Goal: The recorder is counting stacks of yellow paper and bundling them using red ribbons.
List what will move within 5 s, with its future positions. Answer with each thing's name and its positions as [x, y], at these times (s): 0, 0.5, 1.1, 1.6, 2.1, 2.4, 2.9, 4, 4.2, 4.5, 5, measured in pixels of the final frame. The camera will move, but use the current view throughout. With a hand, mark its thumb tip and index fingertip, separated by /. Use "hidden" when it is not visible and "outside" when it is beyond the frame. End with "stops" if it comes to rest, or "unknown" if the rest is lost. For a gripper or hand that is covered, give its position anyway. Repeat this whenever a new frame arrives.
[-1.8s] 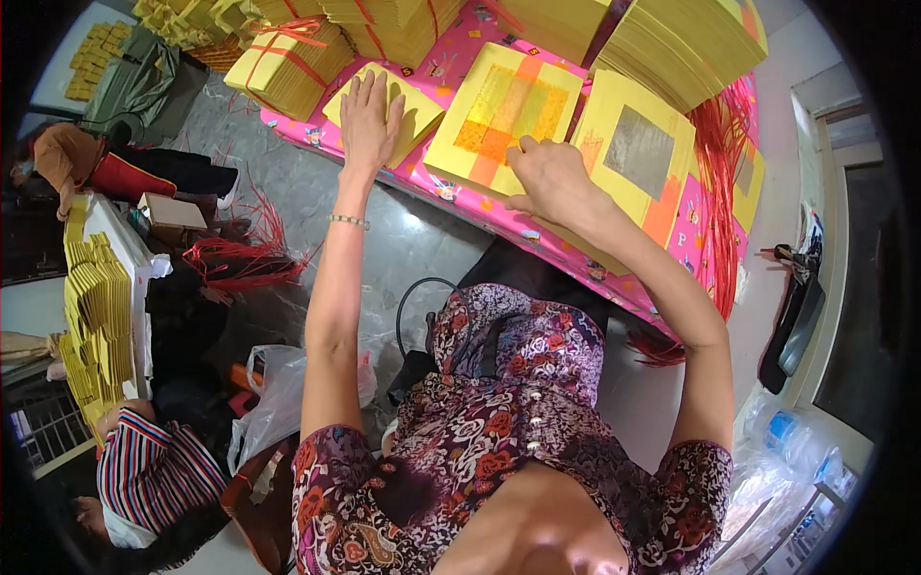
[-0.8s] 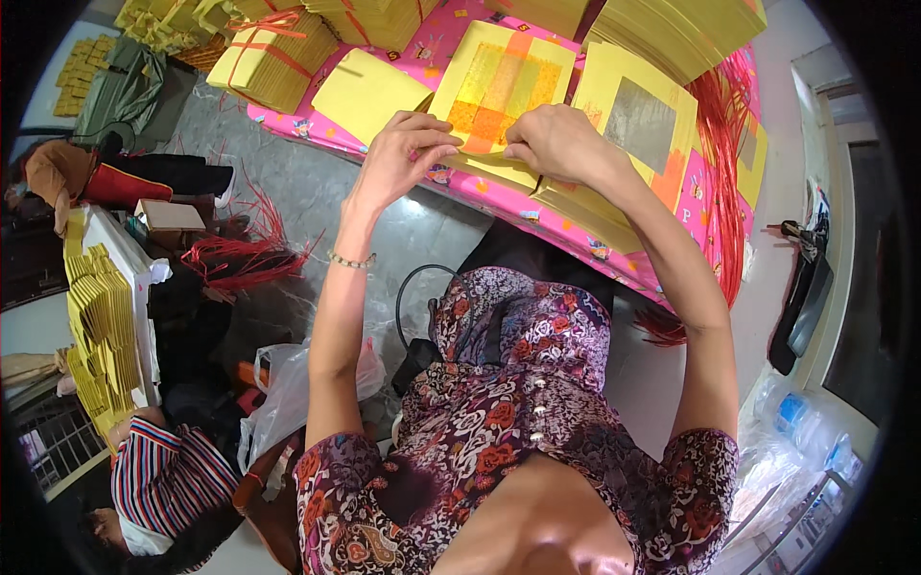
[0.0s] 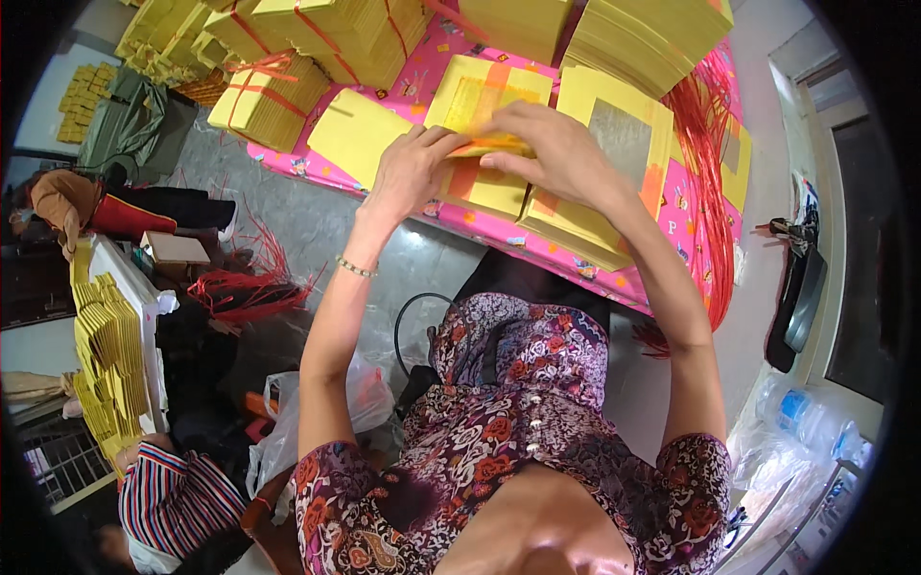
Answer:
sheaf of yellow paper with gold foil print: [486, 126] [482, 101] [526, 127] [530, 126] [532, 126] [534, 127] [552, 136] [557, 154] [547, 160] [534, 174] [522, 166]
left hand: [447, 159]/[466, 138] [462, 132]/[475, 118] [514, 136]/[483, 74] [498, 105]/[508, 85] [503, 102]/[511, 86] [506, 102]/[513, 85] [525, 127]/[522, 92] [530, 140]/[525, 101] [524, 141]/[521, 106] [510, 154]/[508, 116] [497, 146]/[498, 110]
right hand: [494, 155]/[505, 133] [528, 125]/[555, 71] [546, 149]/[534, 119] [558, 127]/[539, 116] [559, 127]/[536, 118] [561, 133]/[542, 119] [579, 140]/[568, 114] [592, 154]/[586, 119] [592, 147]/[582, 121] [601, 132]/[594, 124] [570, 146]/[565, 158]

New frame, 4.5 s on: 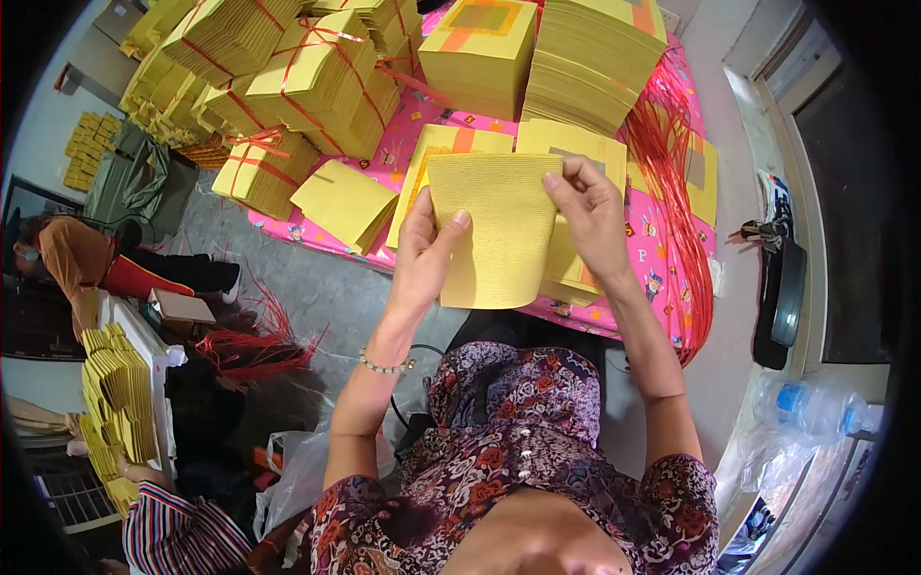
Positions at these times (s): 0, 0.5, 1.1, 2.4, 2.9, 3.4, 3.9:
sheaf of yellow paper with gold foil print: [494, 227] [484, 222] [488, 202] [466, 192] [450, 220] [411, 231] [349, 201]
left hand: [467, 213]/[464, 179] [457, 207]/[457, 174] [459, 180]/[465, 167] [434, 180]/[435, 158] [414, 215]/[409, 190] [385, 241]/[376, 220] [326, 209]/[318, 198]
right hand: [545, 181]/[539, 174] [521, 197]/[521, 209] [516, 203]/[514, 221] [508, 235]/[506, 241] [492, 213]/[502, 223] [463, 237]/[480, 240] [391, 186]/[414, 188]

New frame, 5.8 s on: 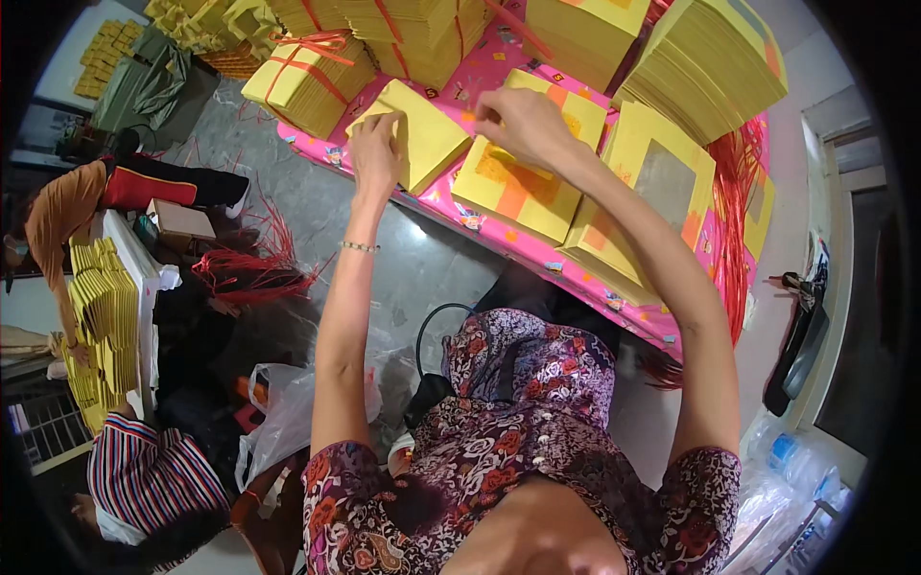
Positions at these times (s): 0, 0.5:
left hand: [389, 139]/[396, 110] [413, 136]/[416, 108]
right hand: [482, 124]/[492, 114] [526, 230]/[542, 193]

